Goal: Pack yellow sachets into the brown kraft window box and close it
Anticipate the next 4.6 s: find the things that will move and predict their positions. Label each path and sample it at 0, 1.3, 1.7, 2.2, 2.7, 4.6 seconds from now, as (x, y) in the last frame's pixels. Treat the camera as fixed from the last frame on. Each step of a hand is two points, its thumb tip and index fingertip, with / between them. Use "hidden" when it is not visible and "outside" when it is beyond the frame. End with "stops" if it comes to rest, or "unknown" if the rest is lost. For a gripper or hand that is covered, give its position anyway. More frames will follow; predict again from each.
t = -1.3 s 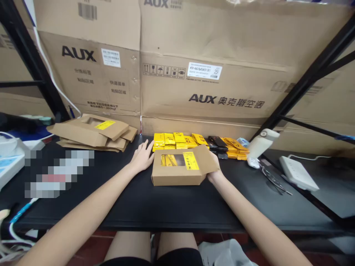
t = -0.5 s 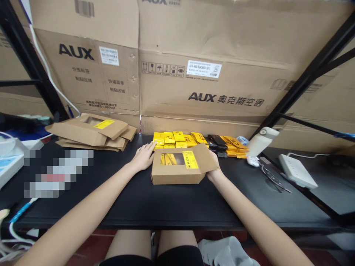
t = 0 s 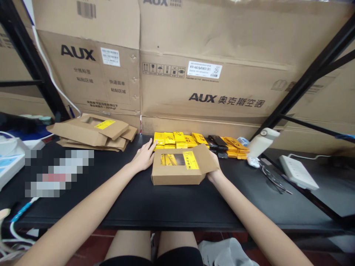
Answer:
yellow sachet: (159, 137) (160, 136) (160, 136) (159, 137) (159, 137) (144, 131)
left hand: (156, 153)/(157, 141) (157, 156)/(160, 145) (157, 156)/(159, 144) (157, 157)/(159, 146) (156, 155)/(158, 143) (138, 136)/(137, 135)

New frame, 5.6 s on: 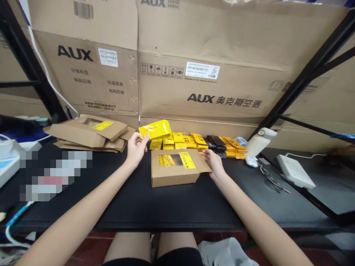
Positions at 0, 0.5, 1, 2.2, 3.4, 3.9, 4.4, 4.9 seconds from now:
yellow sachet: (155, 130) (171, 146) (177, 152) (180, 150) (186, 148) (187, 149) (199, 153) (204, 163)
left hand: (150, 136)/(142, 141) (162, 149)/(156, 150) (166, 155)/(162, 156) (164, 154)/(164, 150) (147, 141)/(147, 142) (151, 145)/(153, 145) (156, 149)/(153, 148) (158, 160)/(161, 153)
right hand: (204, 149)/(204, 151) (198, 147)/(196, 151) (188, 157)/(189, 149) (193, 151)/(193, 148) (196, 149)/(197, 148) (196, 149)/(197, 148) (208, 145)/(207, 145) (197, 151)/(192, 150)

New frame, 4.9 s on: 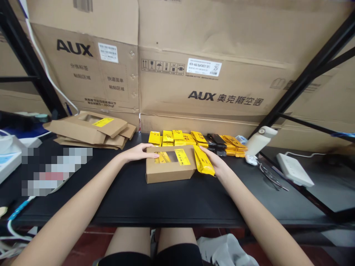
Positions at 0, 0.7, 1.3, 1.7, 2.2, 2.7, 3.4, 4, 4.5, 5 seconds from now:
brown kraft window box: (170, 163) (171, 163) (173, 153) (173, 155) (172, 159) (172, 159) (172, 159) (173, 157) (173, 158) (175, 160)
yellow sachet: (204, 161) (204, 168) (213, 151) (208, 148) (176, 157) (174, 159) (175, 159) (175, 155) (175, 158) hidden
left hand: (158, 157)/(161, 150) (160, 151)/(162, 147) (157, 146)/(157, 139) (160, 146)/(159, 141) (161, 144)/(159, 141) (160, 141)/(158, 140) (160, 140)/(157, 141) (160, 140)/(157, 141) (160, 140)/(158, 141) (162, 142)/(160, 143)
right hand: (197, 149)/(193, 148) (197, 150)/(197, 152) (220, 145)/(221, 148) (210, 141)/(210, 149) (194, 155)/(192, 151) (190, 163)/(189, 154) (190, 158)/(190, 151) (191, 158)/(192, 152) (191, 158)/(191, 153) (196, 149)/(199, 155)

